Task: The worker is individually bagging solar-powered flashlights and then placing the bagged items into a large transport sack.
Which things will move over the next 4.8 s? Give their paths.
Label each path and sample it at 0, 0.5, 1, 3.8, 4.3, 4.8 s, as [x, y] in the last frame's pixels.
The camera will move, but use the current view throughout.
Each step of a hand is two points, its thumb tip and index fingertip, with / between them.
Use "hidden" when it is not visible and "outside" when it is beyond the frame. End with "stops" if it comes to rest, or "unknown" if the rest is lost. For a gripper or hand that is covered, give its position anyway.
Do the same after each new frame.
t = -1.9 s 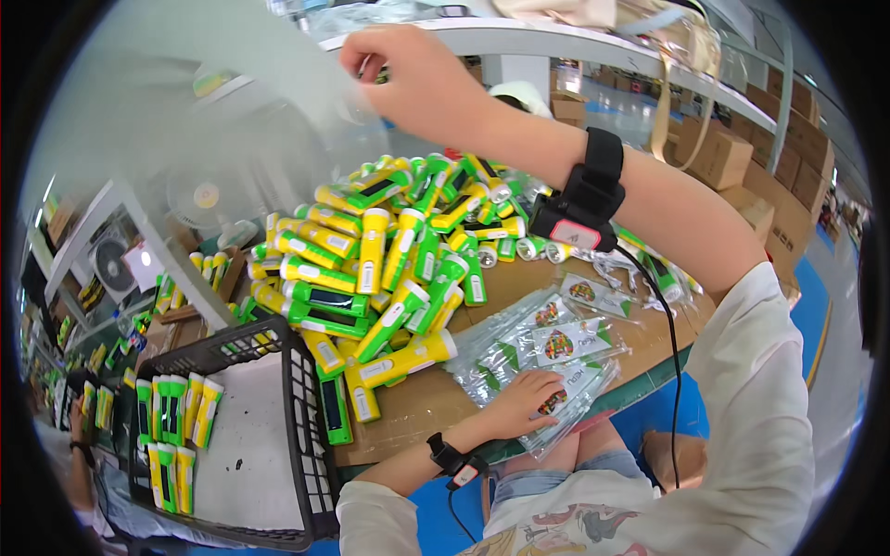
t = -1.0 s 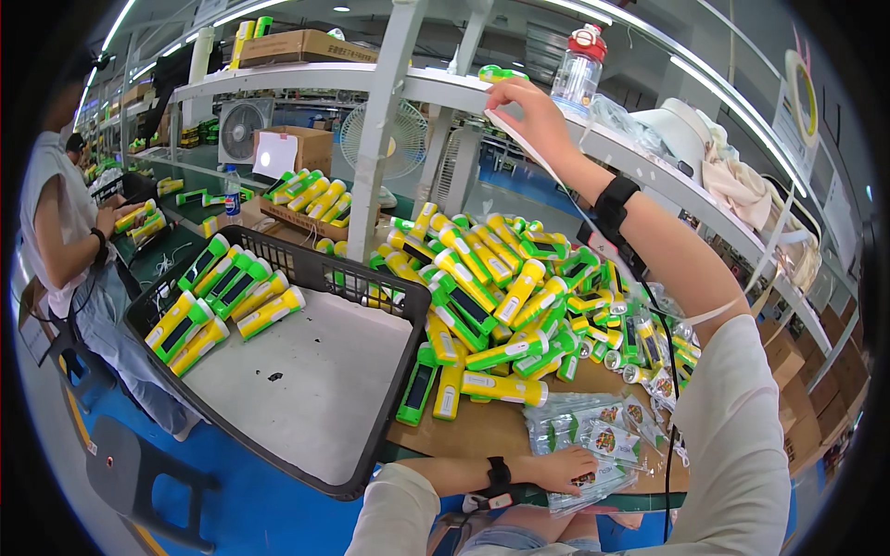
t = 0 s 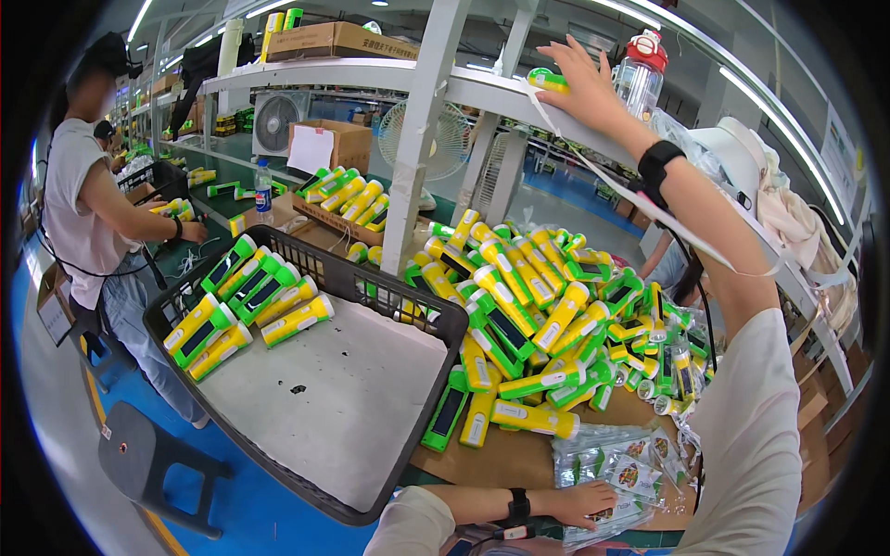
long white tape strip: [651, 208] [587, 147] stops
right hand: [539, 96]/[539, 50] [601, 300]/[616, 243] [721, 476]/[751, 435] [780, 538]/[782, 527] [785, 512]/[791, 505] [798, 502]/[804, 490]

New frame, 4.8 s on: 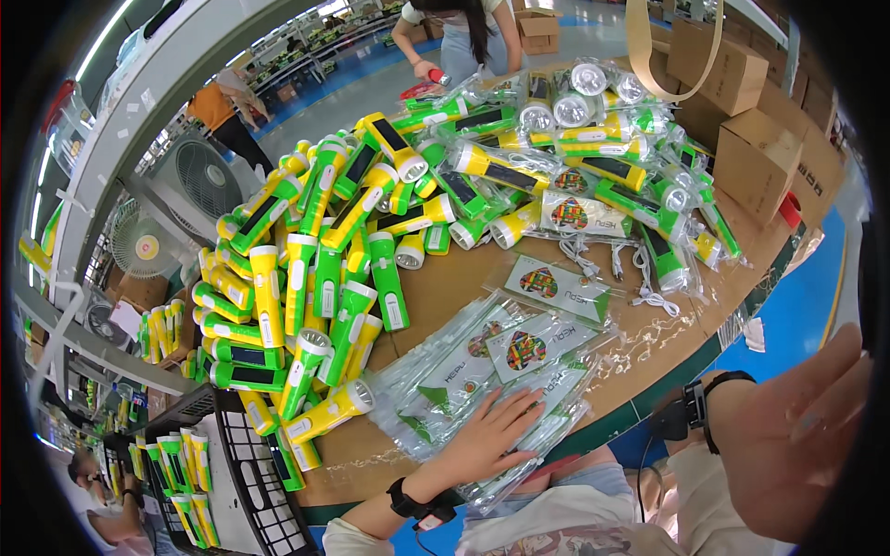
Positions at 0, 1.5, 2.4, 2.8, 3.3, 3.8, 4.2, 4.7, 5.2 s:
clear printed plastic bag: [540, 345] [540, 345] [540, 345] [529, 344] [494, 379] [521, 406] [492, 423] [495, 419] [529, 413]
left hand: [535, 454]/[543, 404] [515, 432]/[521, 397] [505, 427]/[504, 408] [479, 413]/[480, 405] [479, 420]/[471, 398] [467, 423]/[453, 421] [454, 435]/[457, 428] [465, 450]/[473, 434] [482, 462]/[479, 459]

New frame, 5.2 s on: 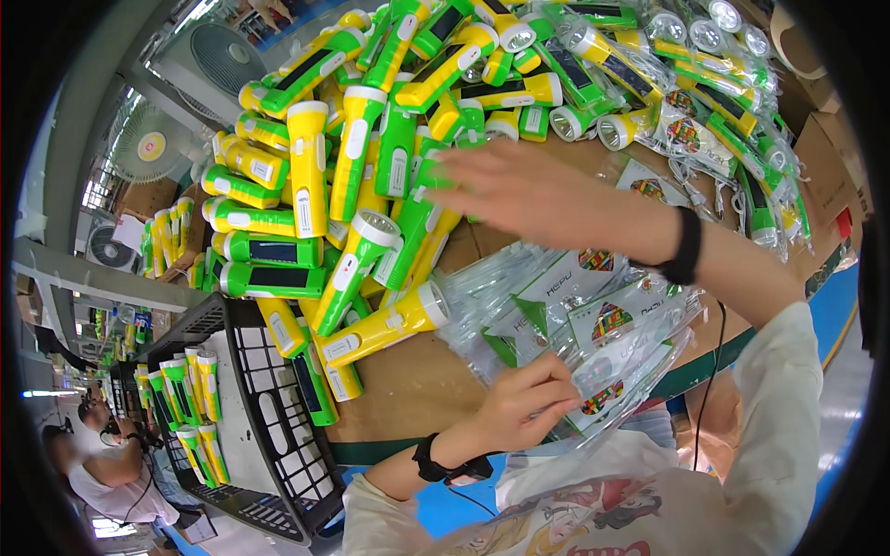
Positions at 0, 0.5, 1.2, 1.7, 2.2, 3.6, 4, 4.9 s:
clear printed plastic bag: [626, 347] [612, 344] [633, 333] [613, 341] [619, 335] [620, 330] [681, 118] hidden
green and yellow flashlight: [413, 222] [504, 201] [621, 355] [605, 344] [625, 334] [620, 327] [685, 130] hidden
clear printed plastic bag: [619, 314] [619, 314] [619, 314] [619, 314] [619, 314] [619, 314] [619, 314] [638, 302]
coiled white cable: hidden hidden hidden [689, 189] [693, 227] hidden hidden hidden
left hand: [573, 403]/[571, 399] [550, 382]/[555, 378] [555, 399]/[555, 392] [546, 377]/[537, 359] [554, 371]/[538, 363] [531, 357]/[501, 334] [555, 362]/[548, 328] [565, 382]/[567, 328]
right hand: [488, 207]/[451, 188] [538, 248]/[524, 202] [638, 372]/[624, 349] [635, 264]/[635, 241] [690, 234]/[695, 225] [659, 286]/[661, 278] [757, 77]/[749, 91] [662, 340]/[655, 320]

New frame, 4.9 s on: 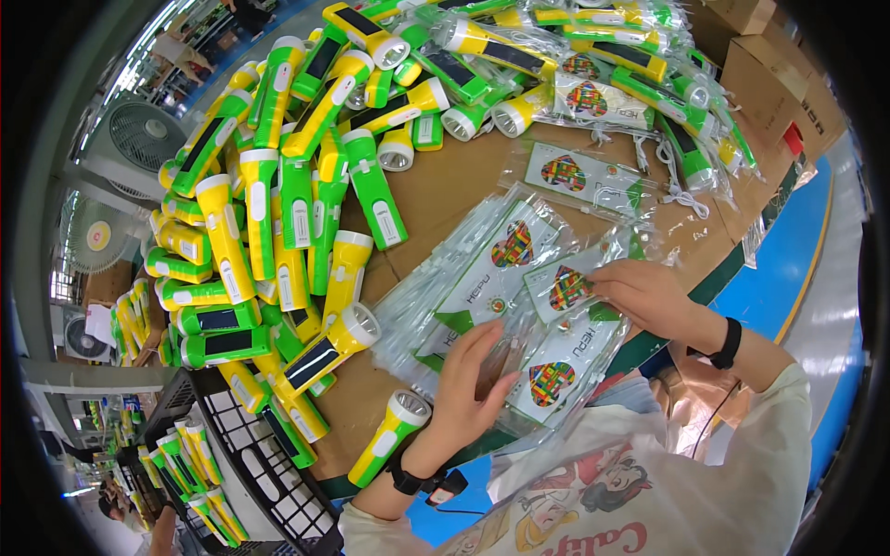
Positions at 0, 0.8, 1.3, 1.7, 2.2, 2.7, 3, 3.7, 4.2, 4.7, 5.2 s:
green and yellow flashlight: [388, 438] [388, 438] [388, 438] [388, 438] [388, 438] [388, 438] [388, 438] [536, 281] [530, 344] [523, 339] [540, 328]
clear printed plastic bag: [570, 284] [501, 353] [555, 335] [553, 338] [549, 338] [534, 320] [541, 309] [513, 284] [532, 330] [524, 330] [538, 327]
left hand: [514, 380]/[499, 329] [510, 381]/[510, 370] [501, 375]/[497, 370] [505, 376]/[498, 370] [508, 382]/[508, 375] [512, 392]/[512, 387] [519, 403]/[522, 395] [499, 387]/[505, 380] [512, 400]/[508, 400] [497, 383]/[479, 373] [507, 376]/[469, 373]
right hand: [610, 314]/[595, 296] [570, 364]/[565, 356] [567, 372]/[541, 359] [548, 388]/[521, 372] [541, 379]/[538, 351] [588, 271]/[586, 257] [444, 436]/[410, 433] [526, 341]/[504, 285] [571, 316]/[550, 305] [543, 269]/[531, 243] [588, 148]/[587, 136]

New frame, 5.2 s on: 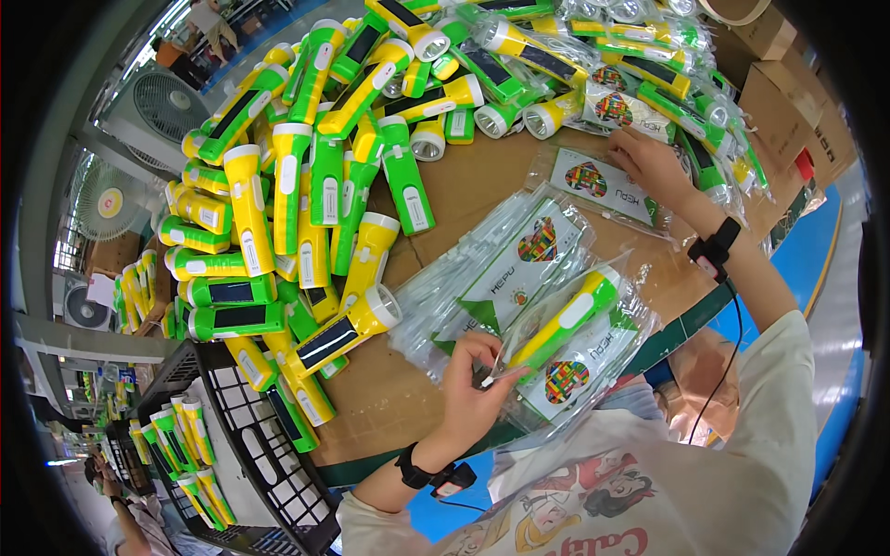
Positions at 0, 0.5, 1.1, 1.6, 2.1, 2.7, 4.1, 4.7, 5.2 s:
green and yellow flashlight: [563, 321] [546, 343] hidden hidden [555, 363] [644, 116] hidden hidden hidden
clear printed plastic bag: [559, 322] [546, 335] [553, 349] [567, 349] [561, 355] [641, 105] hidden hidden hidden
coiled white cable: [616, 143] [555, 329] hidden hidden [542, 359] hidden hidden hidden hidden
clear printed plastic bag: hidden hidden hidden hidden hidden hidden [587, 324] [603, 205] [599, 185]
left hand: [525, 369]/[488, 362] [532, 373]/[504, 352] [522, 372]/[513, 360] [511, 368]/[510, 359] [491, 360]/[506, 351] [517, 366]/[523, 359] [525, 366]/[530, 358] [492, 378]/[471, 338] [530, 387]/[533, 374]
right hand: [616, 157]/[615, 145] [588, 313]/[570, 309] [541, 372]/[522, 360] [531, 369]/[518, 353] [589, 339]/[582, 330] [715, 100]/[713, 107] [625, 383]/[593, 347] [638, 285]/[625, 256] [571, 378]/[570, 370]

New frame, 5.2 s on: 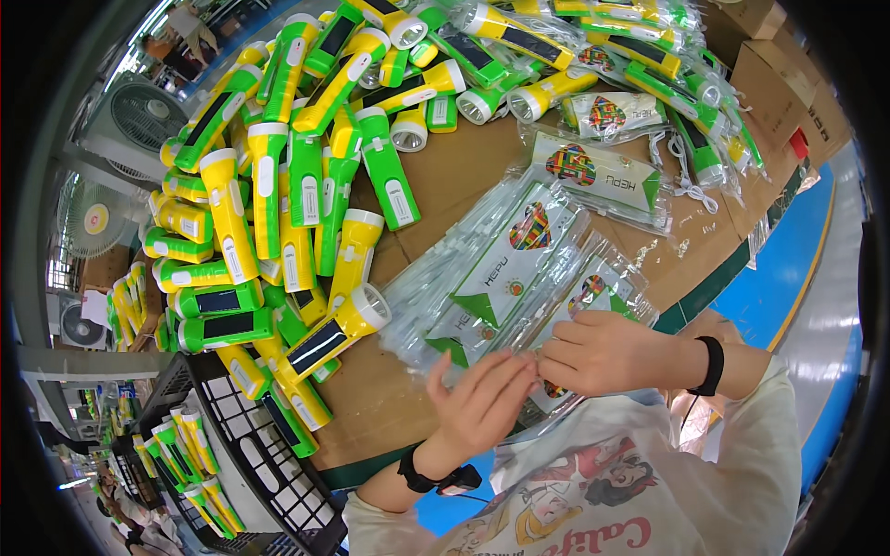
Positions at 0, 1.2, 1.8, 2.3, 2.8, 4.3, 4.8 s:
clear printed plastic bag: [577, 309] [593, 326] [563, 313] [547, 313] [536, 303] [574, 310] [570, 304]
green and yellow flashlight: [387, 168] [387, 168] [387, 168] [388, 162] [446, 132] [554, 361] [556, 357]
left hand: [527, 381]/[529, 368] [508, 370]/[507, 358] [529, 378]/[526, 373] [524, 390]/[525, 382] [520, 379]/[516, 377] [527, 395]/[535, 379] [518, 382]/[517, 374]
right hand: [568, 371]/[567, 363] [561, 378]/[546, 366] [579, 328]/[584, 310] [433, 197]/[394, 196] [476, 119]/[447, 94] [564, 391]/[531, 363] [601, 359]/[565, 345]

